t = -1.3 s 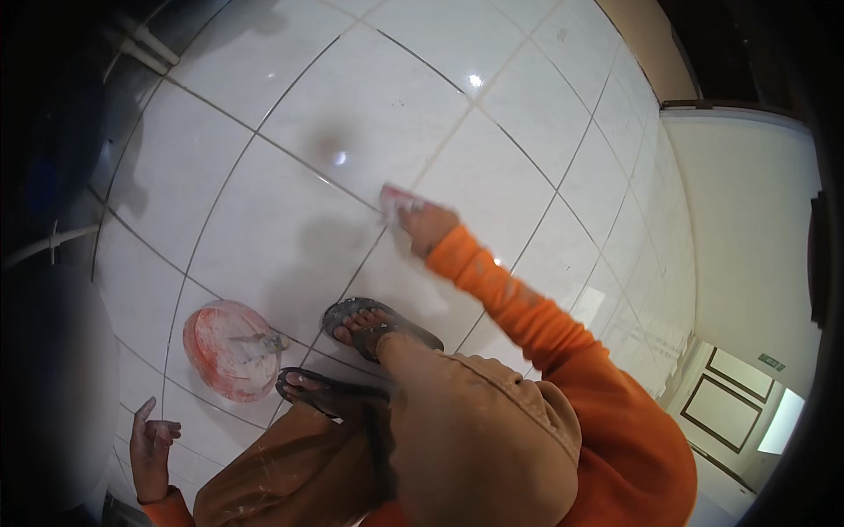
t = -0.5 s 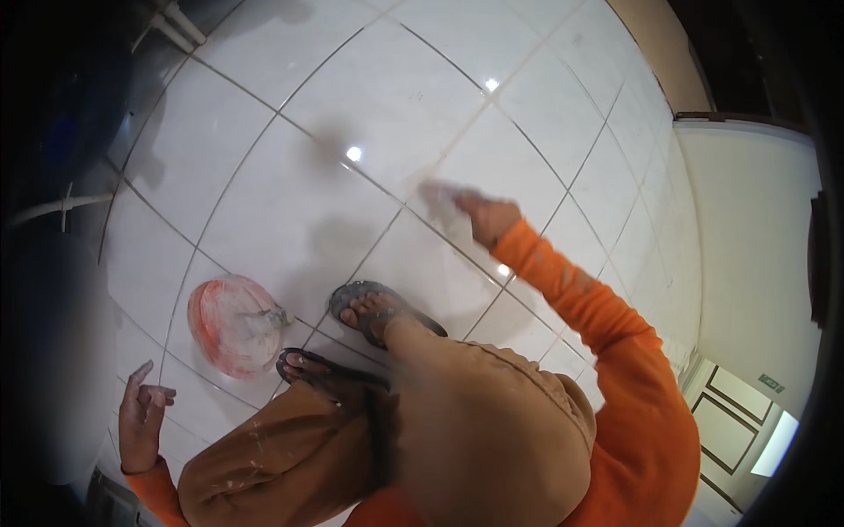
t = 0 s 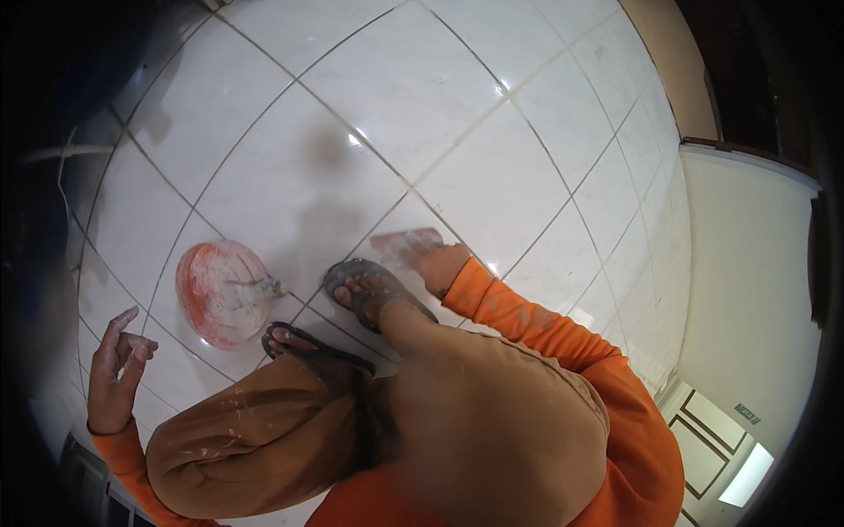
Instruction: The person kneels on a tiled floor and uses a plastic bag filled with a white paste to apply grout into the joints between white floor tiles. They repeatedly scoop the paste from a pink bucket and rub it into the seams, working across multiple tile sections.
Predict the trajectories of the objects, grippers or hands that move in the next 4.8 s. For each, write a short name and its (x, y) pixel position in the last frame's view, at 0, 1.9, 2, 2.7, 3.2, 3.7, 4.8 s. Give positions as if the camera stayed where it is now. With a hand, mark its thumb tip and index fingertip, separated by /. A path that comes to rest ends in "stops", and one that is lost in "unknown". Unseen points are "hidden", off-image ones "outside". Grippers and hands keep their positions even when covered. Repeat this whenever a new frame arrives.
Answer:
red grout spreader smeared with paste: (405, 245) (461, 198) (465, 186) (448, 180) (401, 211) (436, 230) (227, 369)
paste-covered putty knife: (257, 290) (257, 290) (257, 290) (257, 290) (257, 290) (257, 290) (244, 262)
left hand: (143, 347)/(134, 311) (140, 359)/(131, 319) (141, 359)/(132, 319) (136, 364)/(128, 326) (137, 363)/(129, 325) (128, 374)/(121, 341) (222, 380)/(224, 359)
right hand: (421, 270)/(404, 247) (466, 222)/(458, 214) (474, 211)/(464, 200) (474, 201)/(460, 176) (413, 239)/(397, 220) (457, 232)/(444, 225) (272, 267)/(259, 245)

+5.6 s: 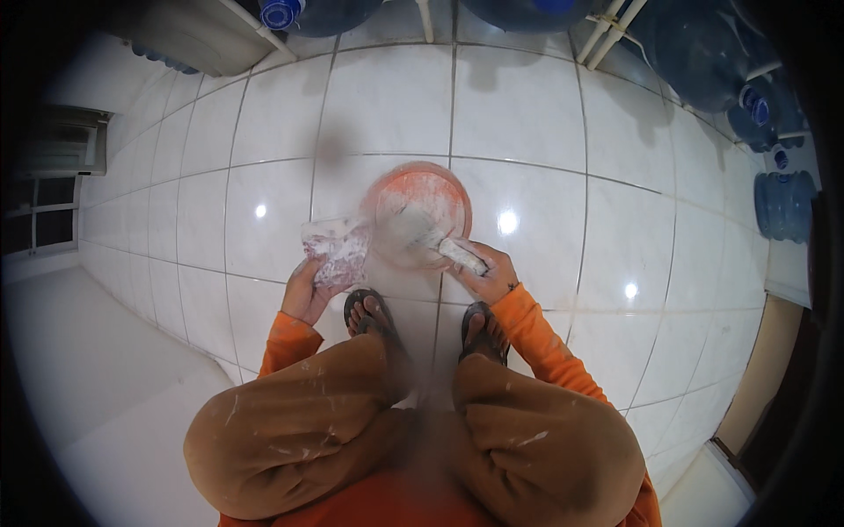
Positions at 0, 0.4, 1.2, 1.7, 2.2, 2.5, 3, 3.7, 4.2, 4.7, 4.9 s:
red grout spreader smeared with paste: (336, 252) (362, 274) (369, 236) (612, 210) (663, 168) (613, 162) (482, 147) (526, 137) (649, 170) (661, 185) (615, 176)
pink plastic bucket: (417, 215) (417, 215) (417, 215) (417, 215) (417, 215) (417, 215) (416, 217) (322, 230) stops
paste-covered putty knife: (446, 246) (439, 255) (411, 252) (348, 240) stops
left hand: (325, 258)/(337, 243) (339, 262)/(356, 241) (353, 256)/(360, 227) (394, 257)/(397, 247) (351, 273)/(355, 265) (337, 291)/(340, 283) (358, 250)/(351, 238) (275, 271)/(280, 261) (278, 302)/(281, 296) (272, 312)/(273, 304) (271, 320)/(271, 312)
right hand: (459, 270)/(454, 243) (462, 274)/(448, 257) (399, 301)/(410, 256) (613, 215)/(609, 207) (662, 180)/(663, 173) (607, 175)/(609, 172) (450, 148)/(455, 139) (512, 160)/(515, 149) (649, 179)/(649, 167) (662, 181)/(665, 178) (610, 178)/(610, 170)

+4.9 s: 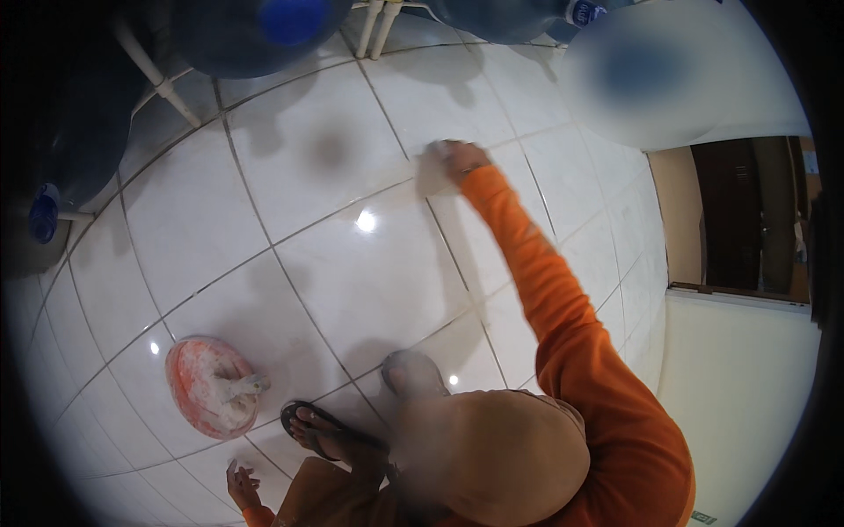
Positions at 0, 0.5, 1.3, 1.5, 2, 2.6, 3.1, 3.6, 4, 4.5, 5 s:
red grout spreader smeared with paste: (443, 153) (235, 251) (353, 254) (373, 175) (265, 249) (271, 238) (273, 300) (221, 298) (231, 308) (173, 305) (188, 272)
pink plastic bucket: (212, 386) (212, 386) (212, 386) (212, 386) (212, 386) (212, 386) (213, 387) (208, 444) stops
left hand: (238, 469)/(233, 461) (225, 447)/(219, 437) (243, 460)/(237, 450) (250, 463)/(244, 454) (248, 458)/(241, 447) (232, 452)/(230, 440) (222, 435)/(221, 427) (250, 499)/(245, 492) (296, 499)/(282, 491) (363, 448)/(342, 431) unknown
right hand: (439, 158)/(434, 148) (257, 262)/(247, 251) (386, 263)/(357, 241) (379, 193)/(372, 170) (269, 290)/(265, 278) (270, 281)/(261, 269) (283, 323)/(278, 311) (224, 325)/(222, 320) (256, 314)/(242, 298) (201, 323)/(189, 311) (198, 303)/(193, 291)

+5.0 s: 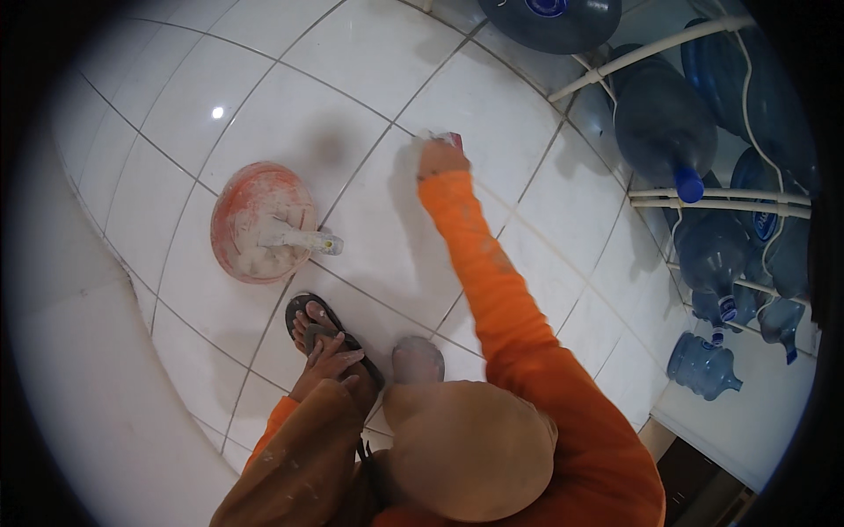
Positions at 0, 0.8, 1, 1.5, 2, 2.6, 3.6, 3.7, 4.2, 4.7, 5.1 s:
red grout spreader smeared with paste: (446, 142) (431, 126) (363, 110) (384, 110) (305, 70) (335, 92) (408, 127) (435, 155) (287, 52) (262, 87) (220, 60)
right hand: (421, 163)/(424, 152) (410, 155)/(410, 139) (358, 133)/(362, 126) (368, 158)/(368, 138) (323, 82)/(313, 78) (301, 118)/(301, 110) (439, 137)/(413, 137) (460, 175)/(440, 171) (298, 83)/(296, 74) (250, 102)/(252, 100) (240, 62)/(231, 63)

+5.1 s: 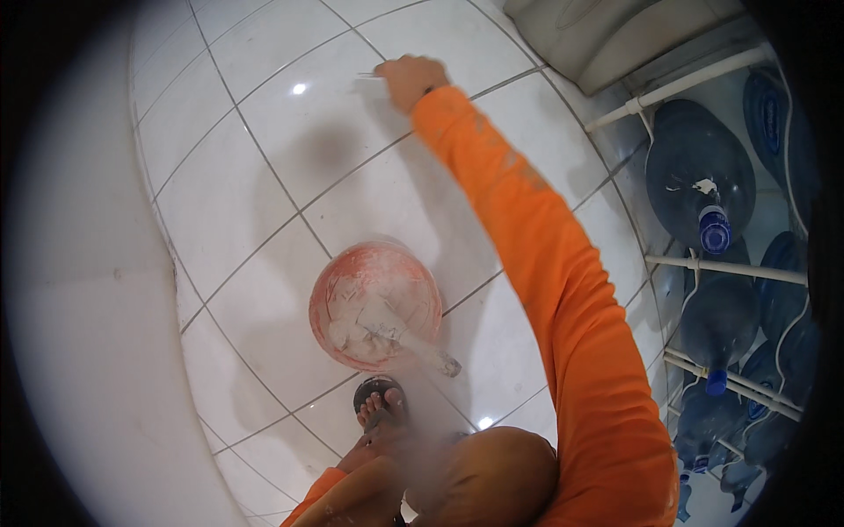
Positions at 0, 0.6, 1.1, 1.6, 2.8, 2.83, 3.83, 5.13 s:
red grout spreader smeared with paste: (373, 75) (506, 259) (447, 111) (494, 333) (576, 228) (577, 222) (483, 118) (565, 260)
left hand: (403, 461)/(418, 442) (395, 463)/(410, 446) (392, 460)/(403, 448) (387, 467)/(401, 458) (376, 456)/(392, 445) stops
right hand: (398, 93)/(383, 86) (534, 280)/(516, 268) (481, 117)/(452, 107) (524, 339)/(512, 326) (598, 246)/(585, 228) (604, 245)/(590, 227) (520, 140)/(494, 113) (583, 280)/(569, 269)

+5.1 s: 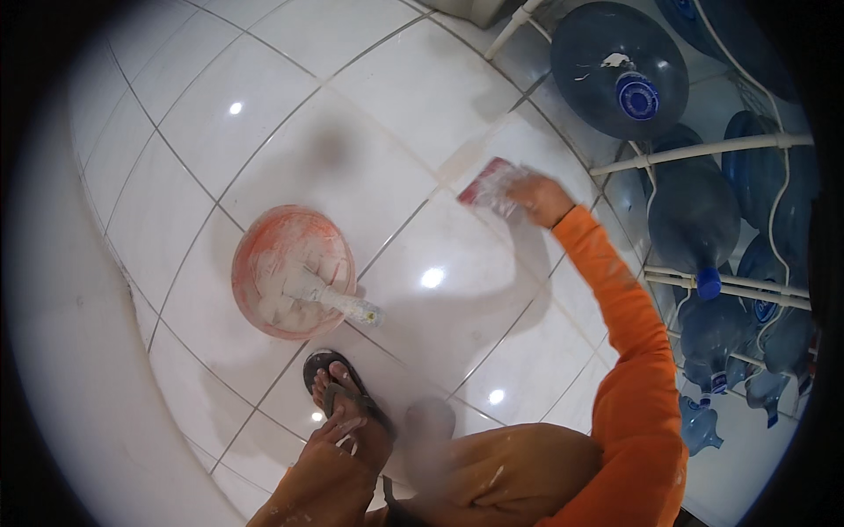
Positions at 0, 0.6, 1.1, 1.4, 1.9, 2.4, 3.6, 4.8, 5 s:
red grout spreader smeared with paste: (492, 187) (372, 85) (481, 139) (430, 193) (508, 128) (523, 97) (475, 170) (515, 84) (479, 131)
left hand: (351, 441)/(360, 422) (350, 445)/(360, 425) (348, 440)/(362, 420) (343, 436)/(358, 417) (340, 438)/(339, 410) (341, 445)/(352, 421) (343, 447)/(350, 424) (333, 448)/(337, 417) (336, 452)/(342, 426)
right hand: (518, 204)/(499, 195) (406, 89)/(372, 84) (492, 170)/(489, 160) (421, 231)/(418, 226) (547, 145)/(522, 129) (543, 125)/(527, 104) (500, 196)/(478, 175) (529, 101)/(517, 81) (509, 158)/(491, 138)

